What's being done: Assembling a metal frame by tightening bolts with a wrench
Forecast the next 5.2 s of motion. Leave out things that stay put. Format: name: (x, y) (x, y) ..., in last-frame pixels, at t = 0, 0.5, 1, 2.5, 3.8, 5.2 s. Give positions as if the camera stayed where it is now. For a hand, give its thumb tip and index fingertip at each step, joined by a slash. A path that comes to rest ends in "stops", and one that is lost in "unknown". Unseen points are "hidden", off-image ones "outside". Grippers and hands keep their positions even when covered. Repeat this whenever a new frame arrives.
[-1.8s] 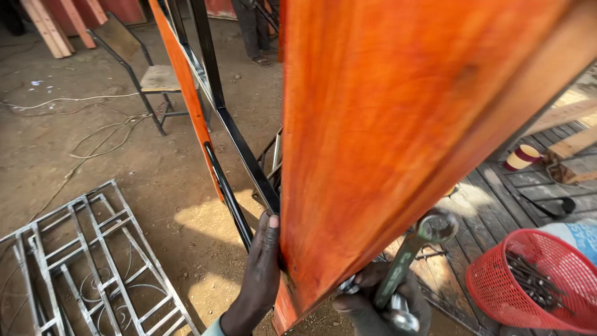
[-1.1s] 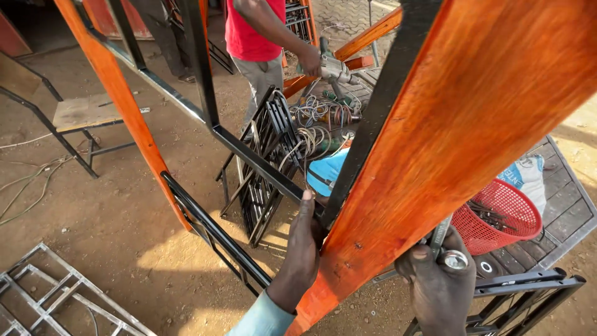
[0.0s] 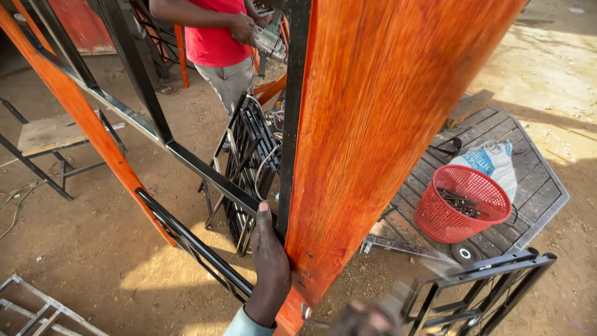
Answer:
offset ring wrench: (401, 297) (412, 293) (412, 211) (407, 226) (404, 235) (256, 268)
shiny chrome ring wrench: (323, 324) (321, 319) (410, 266) (402, 278) (402, 283) outside
small silver nut: hidden hidden hidden (269, 195) (267, 201) (236, 218)
left hand: (262, 208)/(288, 191) (264, 206)/(274, 244) (265, 208)/(262, 240) (267, 207)/(262, 173) (256, 204)/(255, 182) (225, 229)/(222, 230)
right hand: (384, 317)/(372, 312) (391, 305)/(363, 307) (372, 232)/(382, 223) (364, 245)/(377, 247) (365, 252)/(375, 250) (232, 296)/outside

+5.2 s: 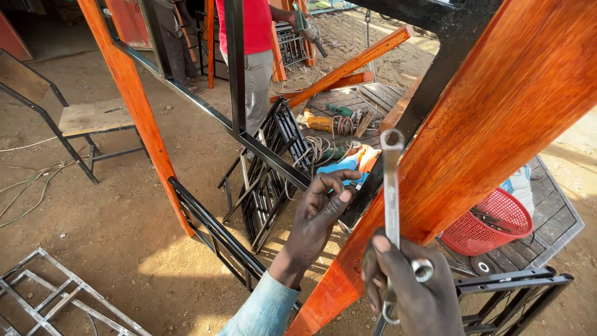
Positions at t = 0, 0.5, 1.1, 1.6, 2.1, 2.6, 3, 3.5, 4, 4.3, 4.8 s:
offset ring wrench: (392, 219) (350, 188) (321, 198) (312, 187) (308, 155) (281, 167) (265, 181) (275, 209) (276, 223) (281, 225) (282, 227)
shiny chrome ring wrench: (420, 272) (390, 257) (354, 258) (470, 263) (451, 255) (448, 257) (448, 258) (443, 257) (440, 255) (438, 256) outside
small silver nut: (356, 188) (352, 187) (346, 187) (343, 188) (343, 188) (343, 188) (343, 188) (343, 188) hidden hidden hidden
left hand: (347, 195)/(341, 197) (336, 196)/(367, 187) (318, 195)/(330, 201) (308, 168)/(316, 189) (298, 118)/(307, 153) (287, 158)/(310, 165) (274, 177)/(310, 176) (301, 187)/(336, 190) (316, 193)/(339, 192) (327, 193)/(346, 195) (330, 195)/(348, 187)
right hand: (378, 236)/(371, 283) (342, 206)/(329, 225) (320, 245)/(329, 257) (436, 236)/(467, 211) (407, 231)/(423, 220) (405, 232)/(417, 224) (407, 233)/(417, 227) (403, 231)/(421, 220) (401, 229)/(416, 225) (399, 229)/(414, 224) (455, 290)/(408, 280)

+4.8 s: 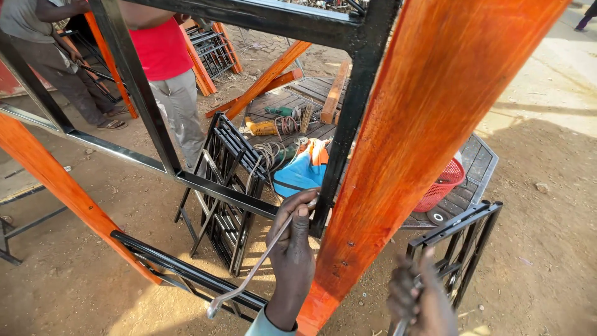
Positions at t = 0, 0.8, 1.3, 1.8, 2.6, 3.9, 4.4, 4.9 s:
offset ring wrench: (264, 254) (273, 260) (271, 261) (269, 262) (267, 263) (270, 258) (277, 259) (268, 269)
shiny chrome ring wrench: (407, 313) (419, 296) (429, 281) (431, 265) (426, 266) (427, 228) (419, 226) (422, 236)
left hand: (302, 208)/(315, 195) (309, 212)/(319, 197) (309, 212)/(317, 197) (309, 212)/(318, 198) (308, 212)/(318, 198) (328, 212)/(320, 198) (332, 206)/(325, 193) (325, 217)/(321, 203)
right hand: (429, 254)/(388, 258) (420, 301)/(403, 285) (432, 277)/(434, 250) (436, 278)/(428, 230) (422, 282)/(418, 231) (430, 239)/(418, 235) (424, 238)/(404, 233) (421, 250)/(408, 234)

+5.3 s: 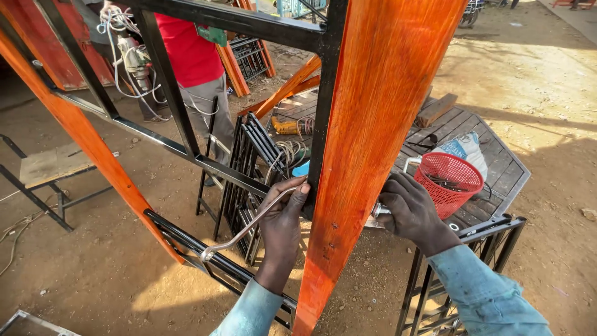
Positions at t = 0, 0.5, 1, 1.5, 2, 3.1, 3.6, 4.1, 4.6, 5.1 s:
offset ring wrench: (254, 220) (250, 222) (252, 228) (243, 236) (247, 234) (252, 230) (247, 239) stops
shiny chrome ring wrench: (387, 201) (392, 212) (372, 242) (385, 217) (376, 275) (384, 212) (391, 247) (381, 215) (387, 254) (382, 220)
left hand: (306, 186)/(302, 178) (305, 188)/(303, 181) (304, 192)/(302, 183) (298, 197)/(294, 189) (302, 198)/(300, 189) (304, 194)/(301, 186) (302, 193)/(297, 185) (304, 192)/(301, 185) (302, 194)/(301, 186) (303, 197)/(301, 188)
right hand: (371, 222)/(376, 203) (389, 222)/(388, 206) (376, 223)/(372, 234) (371, 234)/(377, 217) (382, 233)/(374, 255) (377, 231)/(377, 204) (385, 242)/(384, 236) (370, 228)/(376, 205) (386, 246)/(386, 235) (377, 228)/(377, 206)

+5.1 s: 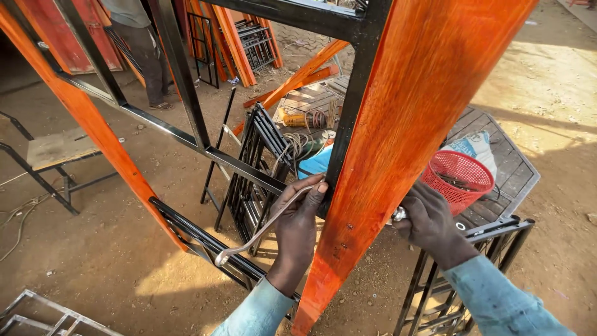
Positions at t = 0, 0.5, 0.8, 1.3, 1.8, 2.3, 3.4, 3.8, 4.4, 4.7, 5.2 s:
shiny chrome ring wrench: (400, 214) (406, 235) (406, 212) (396, 274) (398, 215) (390, 277) (384, 279) (408, 222) (377, 266) (425, 229) (398, 210)
left hand: (323, 186)/(320, 177) (319, 187)/(318, 179) (320, 185)/(317, 176) (320, 187)/(319, 180) (319, 189)/(317, 181) (319, 193)/(318, 185) (318, 192)/(317, 184) (318, 191)/(318, 183) (323, 184)/(321, 176) (320, 185)/(320, 182) (321, 174)/(325, 160)
right hand: (395, 222)/(395, 199) (403, 237)/(404, 225) (392, 229)/(399, 202) (402, 227)/(394, 257) (395, 229)/(402, 205) (400, 226)/(390, 255) (402, 219)/(390, 252) (398, 237)/(401, 219) (400, 217)/(382, 234) (425, 230)/(426, 212) (389, 227)/(398, 200)

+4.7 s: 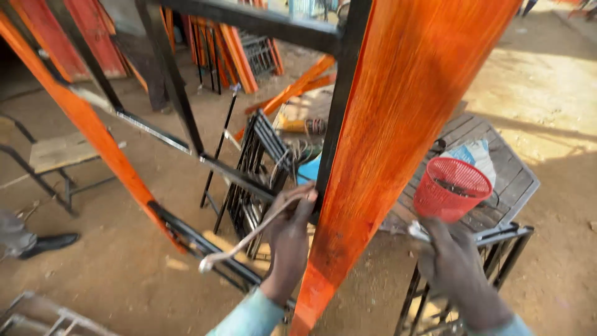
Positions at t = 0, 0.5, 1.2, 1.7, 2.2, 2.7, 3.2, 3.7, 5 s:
shiny chrome ring wrench: (420, 233) (393, 214) (407, 220) (391, 224) (420, 230) (392, 225) (420, 240) (398, 230) (394, 222)
left hand: (314, 189)/(314, 186) (315, 178)/(320, 165) (314, 187)/(319, 175) (312, 190)/(318, 178) (309, 190)/(316, 178) (312, 196)/(306, 195) (311, 196)/(305, 187) (314, 202)/(308, 192) (318, 191)/(314, 187)
right hand: (419, 235)/(421, 217) (383, 231)/(393, 204) (396, 239)/(403, 218) (385, 237)/(386, 212) (410, 234)/(412, 225) (385, 242)/(387, 198) (413, 244)/(411, 257) (393, 243)/(391, 200) (389, 233)/(384, 194)

